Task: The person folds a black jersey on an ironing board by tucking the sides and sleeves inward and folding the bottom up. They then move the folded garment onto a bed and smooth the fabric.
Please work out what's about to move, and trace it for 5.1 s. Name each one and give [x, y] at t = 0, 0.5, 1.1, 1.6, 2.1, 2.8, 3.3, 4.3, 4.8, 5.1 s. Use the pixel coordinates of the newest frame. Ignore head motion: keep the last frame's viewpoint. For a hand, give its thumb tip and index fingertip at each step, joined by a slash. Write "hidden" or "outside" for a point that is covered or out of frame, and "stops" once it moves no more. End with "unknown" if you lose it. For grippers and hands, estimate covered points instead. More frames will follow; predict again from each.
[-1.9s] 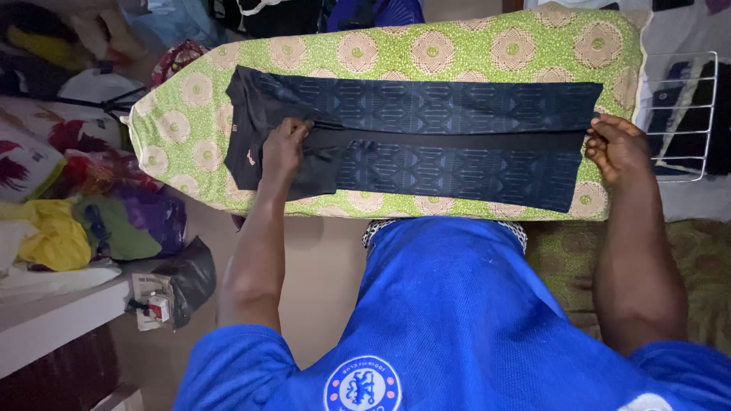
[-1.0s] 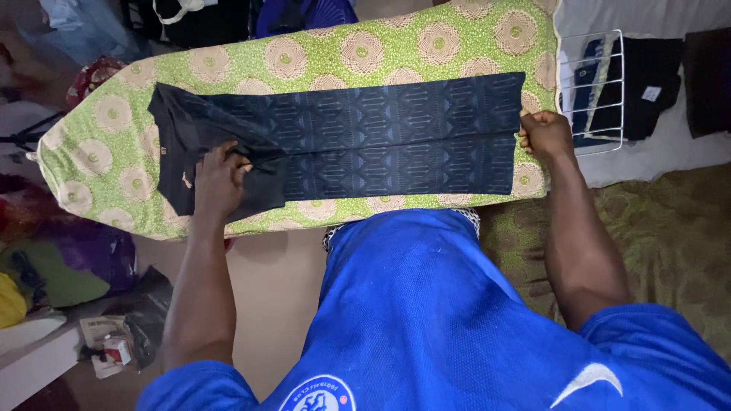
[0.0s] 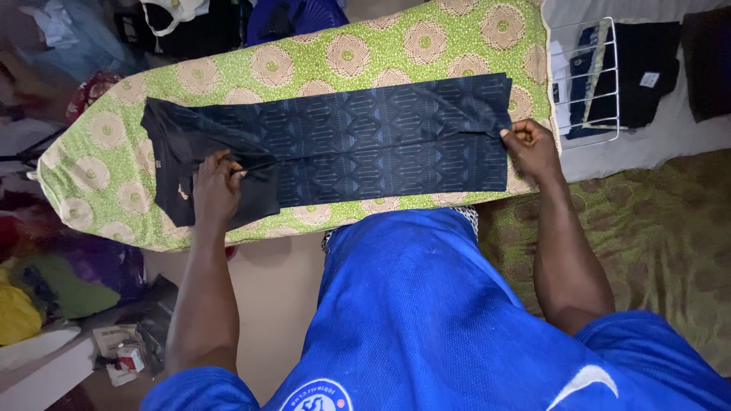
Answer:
black patterned jersey: [333, 151] [335, 149] [363, 145] [360, 148] [361, 147] [363, 145] [356, 146] [365, 163] [346, 153] [345, 153]
left hand: [243, 173]/[238, 169] [374, 94]/[375, 90] [469, 75]/[489, 86] [463, 81]/[484, 94] [474, 95]/[495, 109] [467, 96]/[482, 108] [471, 102]/[484, 107] [483, 147]/[494, 99] [457, 93]/[460, 86] [476, 117]/[480, 112]
right hand: [503, 134]/[508, 133] [500, 141]/[507, 136] [482, 154]/[486, 148] [486, 157]/[490, 150] [484, 157]/[489, 153] [485, 158]/[488, 149] [487, 163]/[492, 159] [472, 136]/[475, 130] [473, 141]/[473, 132] [481, 127]/[474, 117]

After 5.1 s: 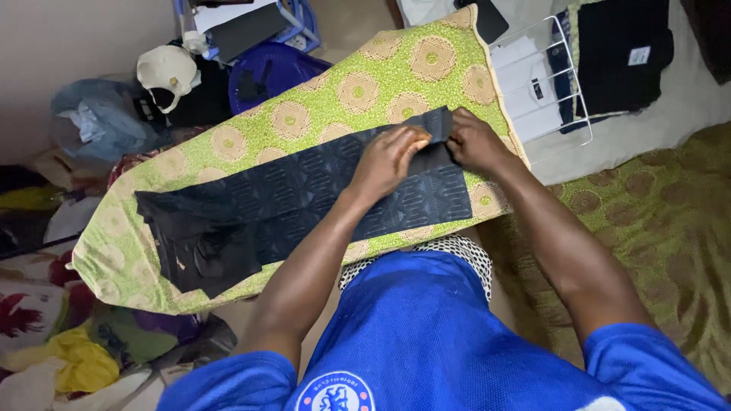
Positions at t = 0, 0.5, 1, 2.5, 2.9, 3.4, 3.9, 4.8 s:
black patterned jersey: [308, 200] [311, 198] [309, 196] [312, 205] [306, 209] [313, 205] [323, 205] [331, 200]
left hand: [419, 144]/[423, 137] [414, 141]/[416, 135] [403, 120]/[404, 114] [433, 160]/[440, 148] [411, 177]/[409, 165] [342, 205]/[344, 186] [334, 199]/[330, 191] [333, 204]/[329, 198]
right hand: [445, 144]/[436, 135] [450, 108]/[444, 100] [454, 104]/[453, 98] [448, 111]/[446, 100] [461, 121]/[470, 105] [464, 151]/[480, 105] [467, 151]/[477, 118] [491, 131]/[469, 126]

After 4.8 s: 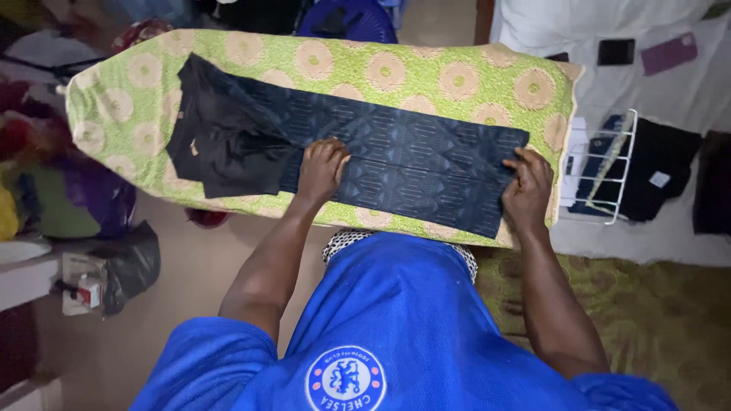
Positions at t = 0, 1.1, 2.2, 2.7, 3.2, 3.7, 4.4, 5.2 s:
black patterned jersey: [348, 154] [307, 151] [280, 147] [278, 142] [268, 144] [256, 138] [258, 141] [269, 139]
left hand: [347, 159]/[346, 151] [186, 67]/[183, 79] [162, 65]/[166, 59] [175, 61]/[164, 47] [158, 56]/[155, 54] [208, 160]/[206, 171] [168, 122]/[180, 129] [175, 85]/[189, 96]
right hand: [518, 179]/[505, 165] [319, 111]/[313, 95] [272, 85]/[277, 84] [271, 84]/[276, 82] [262, 87]/[264, 81] [235, 143]/[216, 127] [234, 131]/[229, 123] [224, 143]/[232, 113]

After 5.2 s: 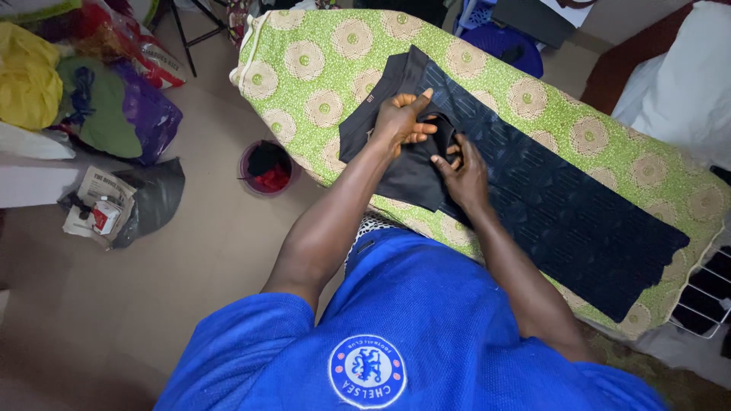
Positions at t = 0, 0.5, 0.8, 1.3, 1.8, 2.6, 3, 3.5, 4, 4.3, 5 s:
black patterned jersey: [498, 183] [502, 185] [498, 178] [494, 178] [502, 183] [510, 182] [510, 185] [506, 180] [507, 181] [496, 180] [490, 169]
left hand: [428, 92]/[422, 103] [407, 120]/[403, 130] [399, 119]/[397, 131] [397, 118]/[393, 130] [395, 144]/[381, 148] [401, 154]/[385, 151] [413, 155]/[385, 163] [404, 143]/[393, 142] [422, 133]/[395, 117] [419, 125]/[400, 124] [421, 119]/[405, 124]
right hand: [434, 161]/[455, 136] [433, 146]/[426, 128] [435, 154]/[425, 145] [439, 168]/[445, 161] [439, 202]/[450, 190] [452, 193]/[453, 189] [436, 194]/[446, 186] [439, 184]/[447, 178] [457, 132]/[464, 129] [443, 71]/[451, 63] [430, 52]/[439, 47]

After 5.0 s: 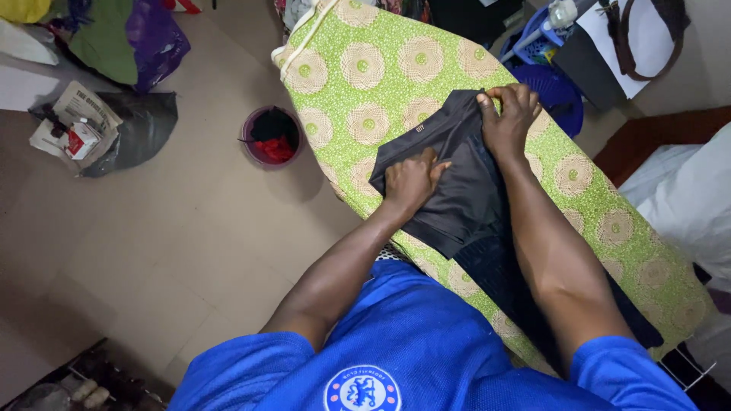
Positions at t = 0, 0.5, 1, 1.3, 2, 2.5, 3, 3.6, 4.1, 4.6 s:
black patterned jersey: [500, 234] [501, 233] [503, 232] [504, 232] [506, 226] [506, 228] [514, 228] [523, 250] [531, 256] [531, 244]
left hand: [450, 164]/[431, 161] [449, 163]/[435, 151] [475, 121]/[461, 119] [469, 106]/[457, 89] [490, 88]/[481, 73] [476, 94]/[470, 89] [453, 126]/[469, 113] [491, 141]/[500, 108] [457, 125]/[457, 110] [440, 206]/[422, 184]
right hand: [479, 97]/[489, 96] [496, 94]/[501, 90] [491, 90]/[497, 88] [499, 90]/[501, 92] [487, 89]/[498, 87] [497, 84]/[501, 86] [473, 153]/[473, 131] [517, 192]/[530, 168] [530, 219]/[545, 197] [471, 172]/[460, 151]

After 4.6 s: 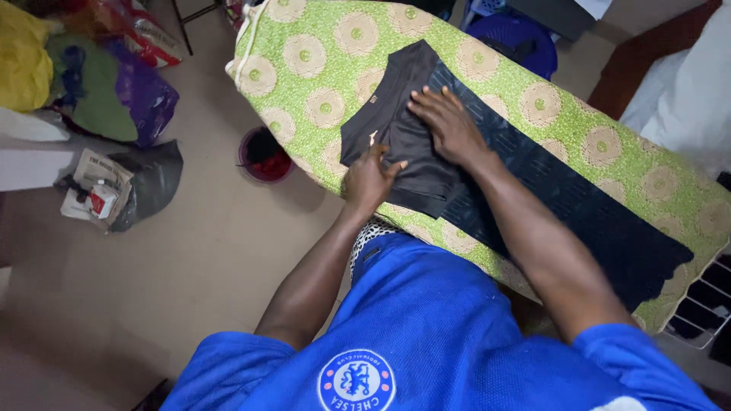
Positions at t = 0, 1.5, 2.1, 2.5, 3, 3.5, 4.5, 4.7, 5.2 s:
black patterned jersey: [503, 177] [463, 168] [466, 164] [476, 161] [479, 162] [482, 164] [523, 201] [524, 206] [528, 212]
left hand: [406, 163]/[385, 148] [406, 165]/[390, 159] [387, 167]/[390, 166] [384, 165]/[386, 170] [384, 166]/[387, 171] [392, 163]/[388, 179] [391, 195]/[396, 190] [393, 183]/[414, 174] [419, 138]/[428, 132]
right hand: [429, 123]/[411, 105] [401, 118]/[401, 85] [450, 131]/[452, 116] [453, 173]/[458, 161] [461, 170]/[461, 165] [458, 170]/[457, 152] [481, 193]/[483, 183] [479, 195]/[481, 184] [492, 191]/[493, 185]

